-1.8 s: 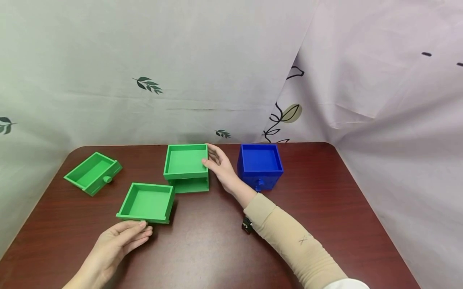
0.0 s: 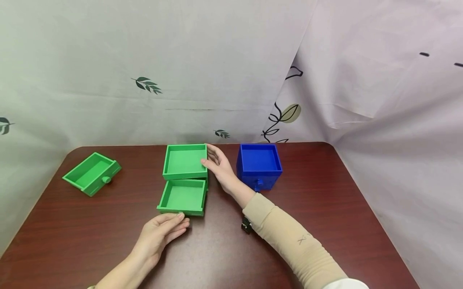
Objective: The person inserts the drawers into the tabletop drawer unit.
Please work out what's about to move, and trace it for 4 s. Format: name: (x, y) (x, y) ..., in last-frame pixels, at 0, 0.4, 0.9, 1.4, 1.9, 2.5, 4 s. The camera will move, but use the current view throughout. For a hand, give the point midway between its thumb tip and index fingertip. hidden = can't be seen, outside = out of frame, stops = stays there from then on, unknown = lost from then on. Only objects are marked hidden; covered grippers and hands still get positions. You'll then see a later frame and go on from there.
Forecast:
green plastic drawer: (182, 197) (185, 196) (185, 195) (185, 191) (186, 185) stops
left hand: (178, 219) (181, 217) (182, 215) (184, 210) (184, 197) (182, 187) (151, 193)

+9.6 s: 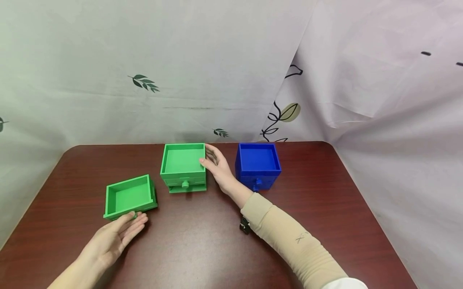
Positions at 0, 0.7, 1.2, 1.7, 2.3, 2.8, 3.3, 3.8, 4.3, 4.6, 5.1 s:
green plastic drawer: (130, 197) (150, 208) (164, 208) (177, 206) (183, 201) (185, 199) (185, 196) (186, 193) (186, 192) stops
left hand: (128, 216) (148, 231) (163, 231) (177, 228) (184, 223) (186, 218) (187, 214) (187, 206) (183, 199) (183, 195) (182, 191)

